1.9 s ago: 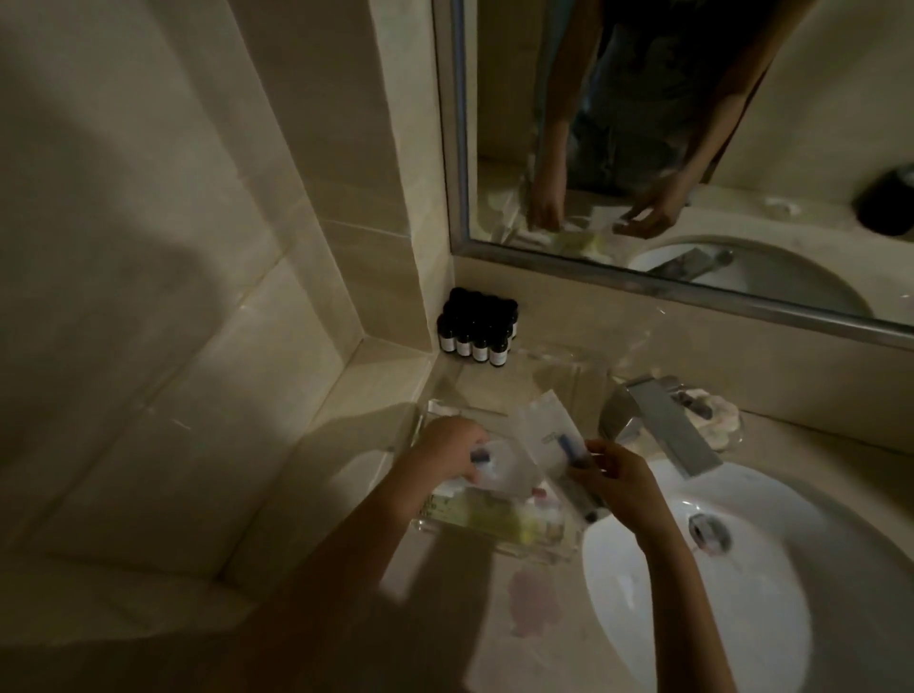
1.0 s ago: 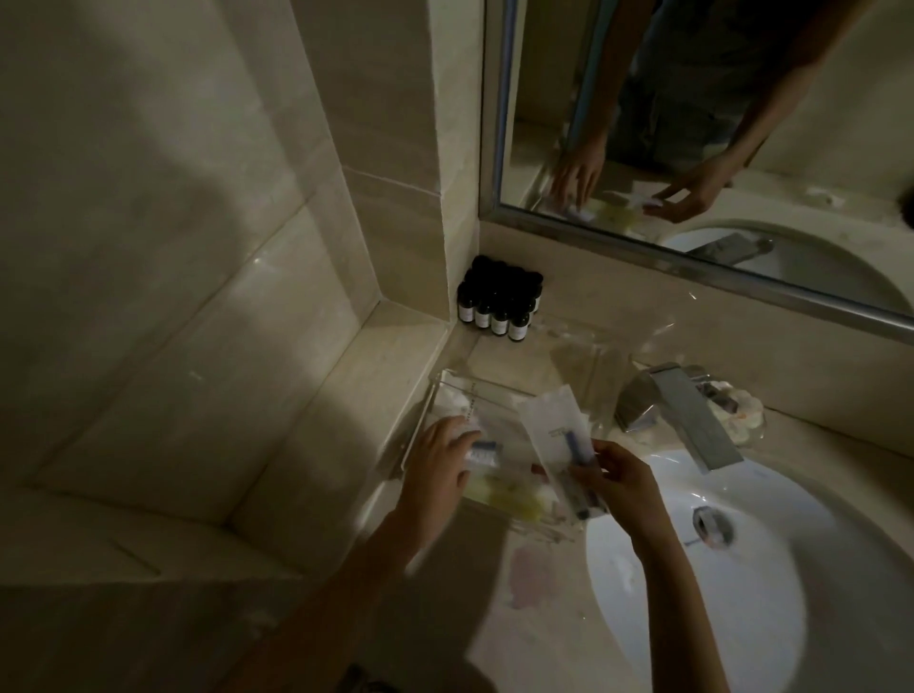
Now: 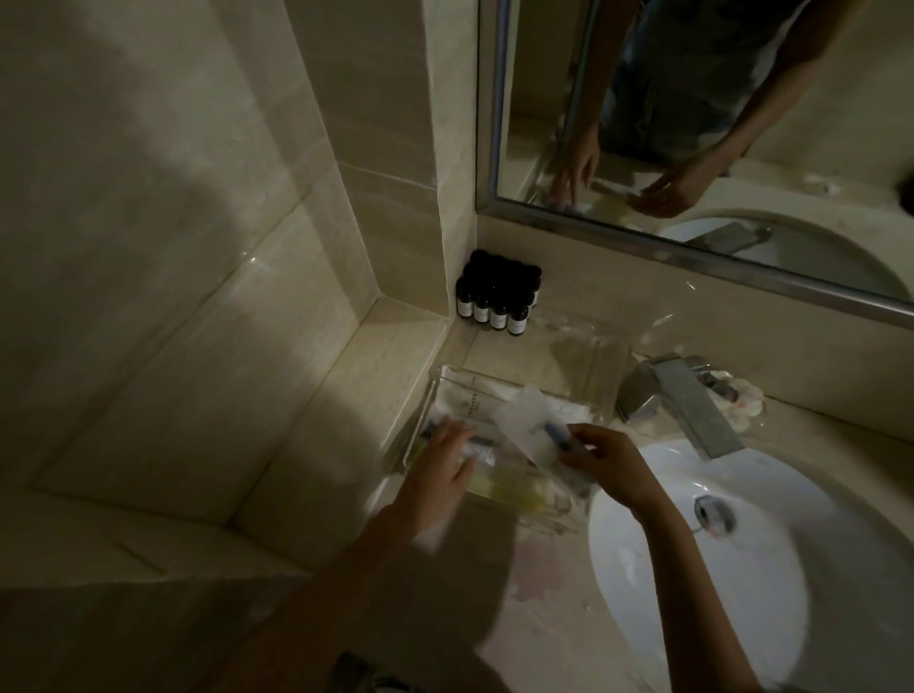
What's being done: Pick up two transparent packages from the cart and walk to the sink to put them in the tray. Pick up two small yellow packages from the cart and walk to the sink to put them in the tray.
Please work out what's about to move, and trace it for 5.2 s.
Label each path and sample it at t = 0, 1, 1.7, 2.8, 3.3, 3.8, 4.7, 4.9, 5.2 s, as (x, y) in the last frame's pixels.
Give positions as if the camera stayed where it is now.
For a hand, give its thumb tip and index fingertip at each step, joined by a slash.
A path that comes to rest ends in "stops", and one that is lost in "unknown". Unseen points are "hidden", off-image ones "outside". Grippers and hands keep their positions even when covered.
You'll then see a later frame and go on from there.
transparent package with blue item: (546, 437) (527, 444) (520, 443) (528, 469) (528, 469) hidden hidden hidden hidden
left hand: (476, 455)/(482, 427) (486, 444)/(487, 394) (520, 500)/(506, 482) (483, 531)/(486, 493) (348, 646)/(342, 611) outside unknown
right hand: (559, 451)/(551, 434) (548, 469)/(543, 446) (539, 496)/(530, 464) (551, 531)/(543, 521) (401, 607)/(390, 614) outside unknown

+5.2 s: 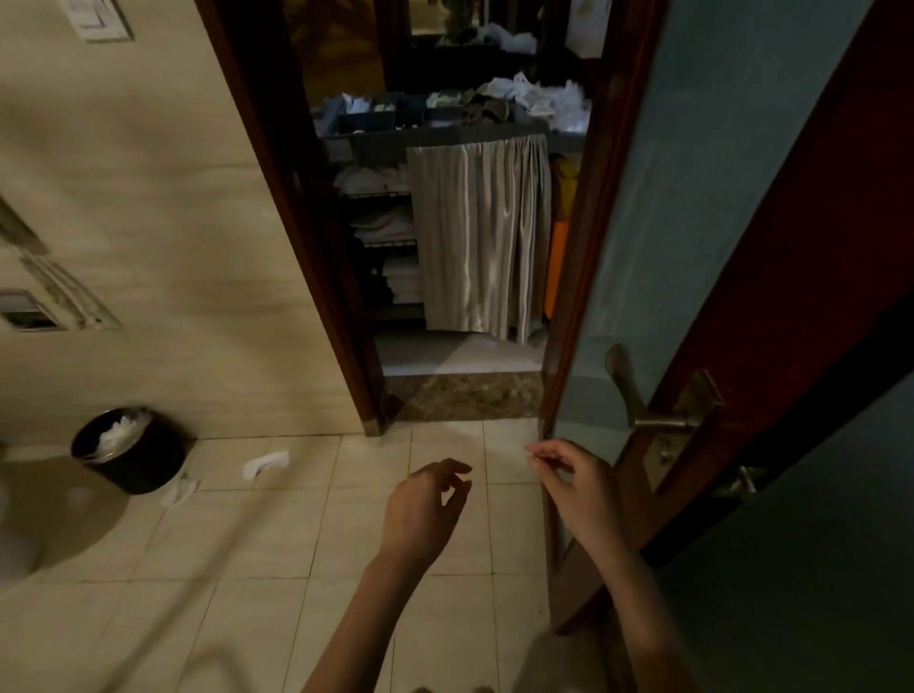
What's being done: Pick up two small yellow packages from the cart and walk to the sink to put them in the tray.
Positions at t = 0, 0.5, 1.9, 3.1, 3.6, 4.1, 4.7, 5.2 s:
small pale yellow packet: hidden hidden hidden hidden (439, 92) (438, 88) (410, 91) (406, 90)
left hand: (470, 475)/(474, 459) (462, 393)/(467, 383) (439, 160)/(439, 164) (424, 98)/(424, 97) (423, 102)/(424, 98) (427, 92)/(424, 89) (411, 93)/(412, 91) (407, 91)/(408, 93)
right hand: (530, 462)/(524, 450) (495, 383)/(491, 377) (467, 158)/(465, 155) (442, 95)/(442, 94) (431, 96)/(435, 92) (442, 89)/(444, 86) (434, 94)/(435, 88) (429, 104)/(432, 107)

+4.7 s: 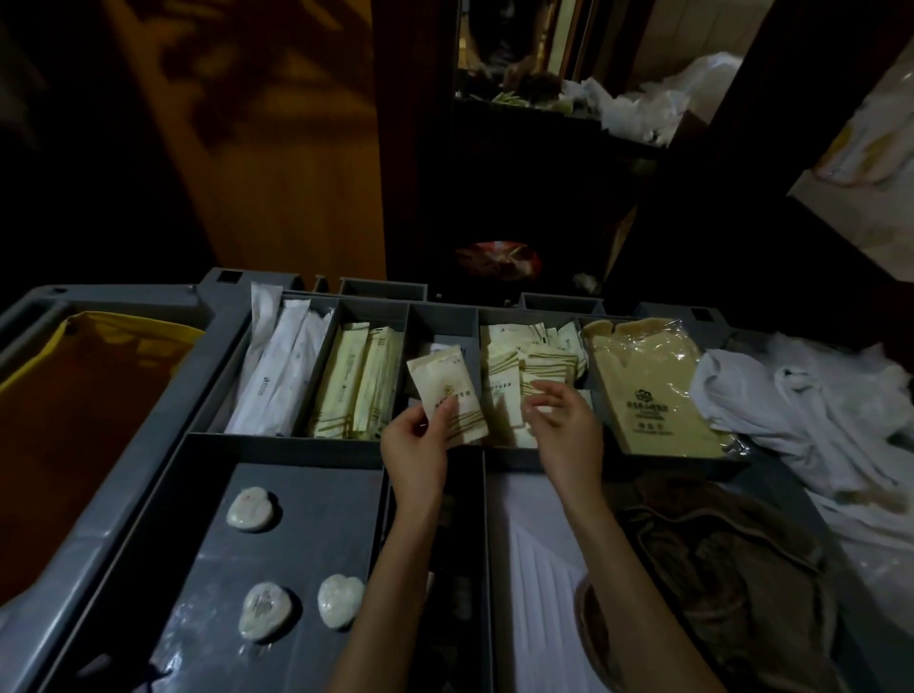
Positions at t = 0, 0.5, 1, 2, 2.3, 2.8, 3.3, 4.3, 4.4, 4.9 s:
small pale yellow packet: (447, 396) (434, 389) (432, 387) (512, 422) (563, 453) outside hidden hidden hidden hidden
small pale yellow packet: (548, 374) (540, 385) (526, 389) (565, 439) (625, 474) outside hidden hidden hidden hidden
left hand: (450, 403)/(454, 397) (437, 398)/(440, 396) (434, 397)/(444, 389) (537, 458)/(527, 430) (578, 461)/(588, 469) outside unknown
right hand: (523, 404)/(530, 385) (497, 398)/(503, 398) (533, 403)/(542, 381) (567, 449)/(576, 427) (627, 487)/(629, 470) outside unknown

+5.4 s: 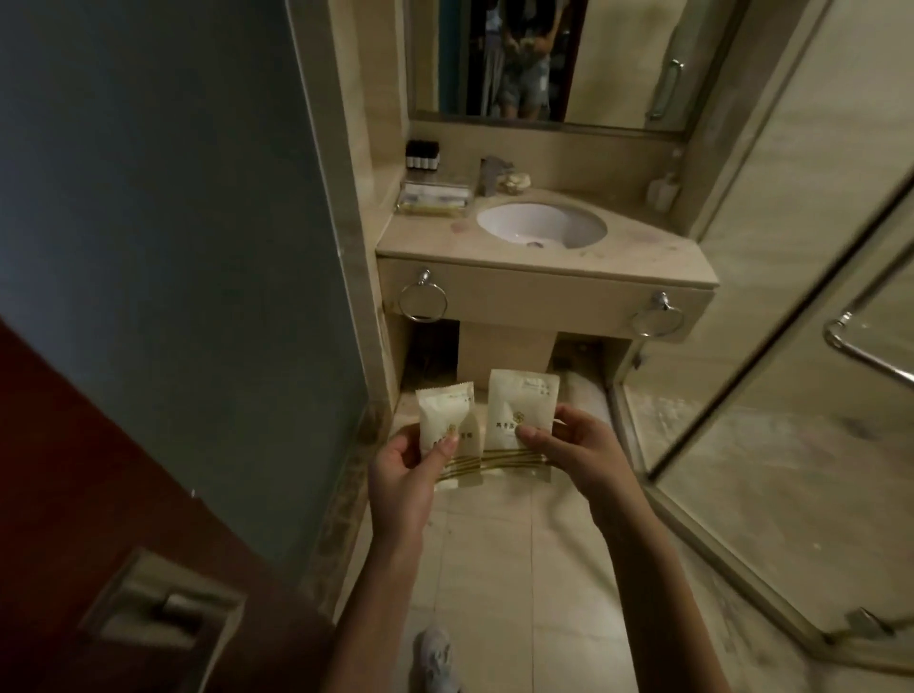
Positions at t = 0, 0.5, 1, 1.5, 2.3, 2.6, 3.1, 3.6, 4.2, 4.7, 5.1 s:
small pale yellow packet: (450, 433) (397, 332) (445, 227) (451, 205) (411, 186) (407, 186) (402, 188) (397, 194) (400, 193) (409, 187) (434, 188)
small pale yellow packet: (520, 423) (466, 318) (487, 208) (494, 189) (442, 168) (432, 168) (411, 194) stops
left hand: (456, 438)/(443, 418) (404, 332)/(393, 325) (449, 226)/(442, 223) (455, 203)/(450, 203) (414, 183)/(412, 184) (409, 183)/(407, 184) (402, 184)/(397, 185) (397, 189)/(392, 190) (400, 188)/(395, 190) (406, 182)/(403, 185) (418, 184)/(418, 181)
right hand: (516, 429)/(519, 407) (464, 313)/(468, 302) (489, 198)/(488, 197) (496, 180)/(496, 180) (440, 160)/(442, 162) (433, 162)/(434, 162) (410, 183)/(418, 191) (414, 192)/(415, 181) (413, 196)/(411, 199) (419, 175)/(423, 175) (439, 186)/(445, 177)

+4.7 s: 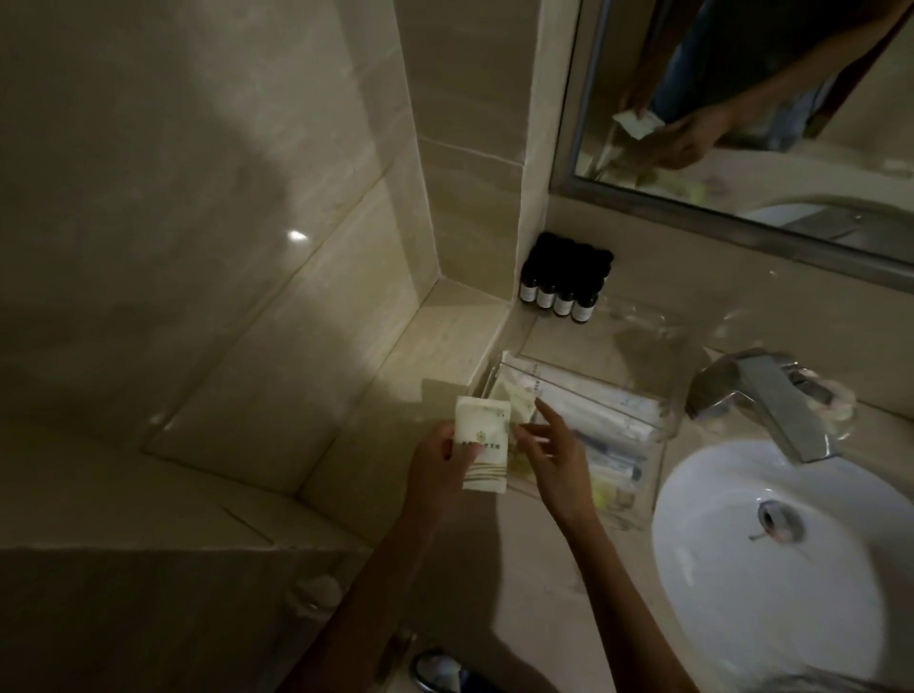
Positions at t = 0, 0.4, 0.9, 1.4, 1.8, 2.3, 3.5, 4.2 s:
small pale yellow packet: (483, 444) (553, 437) (547, 435) (547, 433) (547, 430) (549, 426) (546, 438) (546, 438)
left hand: (476, 441)/(472, 432) (509, 435)/(517, 407) (512, 464)/(522, 399) (511, 469)/(526, 407) (522, 487)/(528, 410) (514, 480)/(510, 403) (465, 515)/(463, 502) outside
right hand: (516, 426)/(533, 397) (567, 442)/(592, 403) (561, 432)/(567, 402) (547, 450)/(541, 424) (547, 448)/(542, 422) (545, 447)/(545, 423) (528, 499)/(527, 473) outside

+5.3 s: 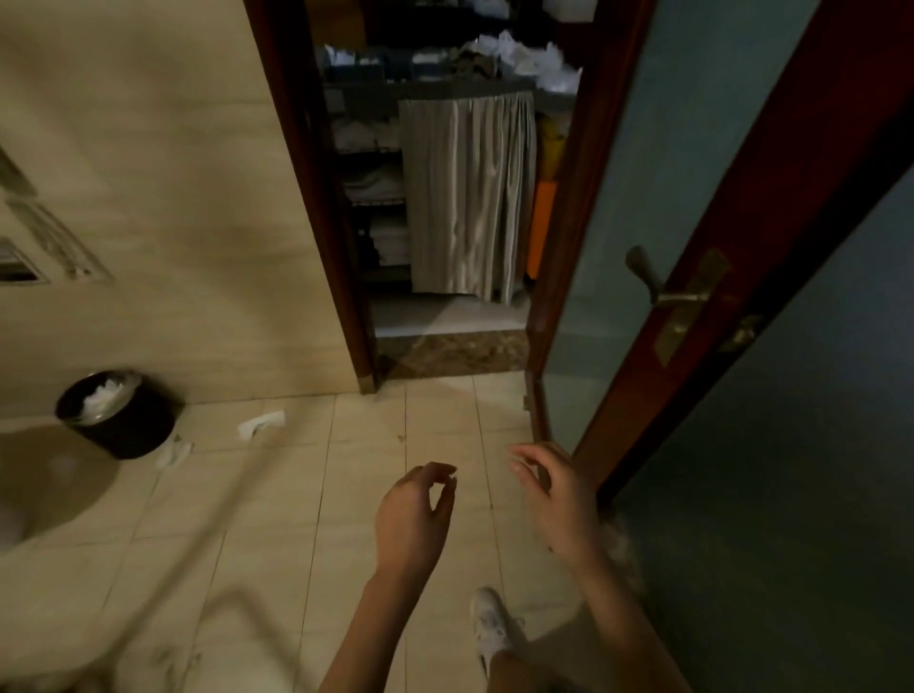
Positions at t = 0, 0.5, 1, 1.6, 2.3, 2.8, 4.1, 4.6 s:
left hand: (451, 478)/(455, 467) (494, 358)/(498, 350) (445, 293)/(448, 288) (391, 231)/(393, 228) (389, 203)/(390, 201) (430, 153)/(430, 152) (414, 67)/(416, 61) (418, 65)/(420, 58)
right hand: (511, 461)/(506, 449) (521, 336)/(516, 329) (472, 287)/(468, 282) (410, 231)/(412, 234) (413, 195)/(416, 203) (449, 144)/(448, 141) (432, 63)/(429, 61) (434, 63)/(432, 62)

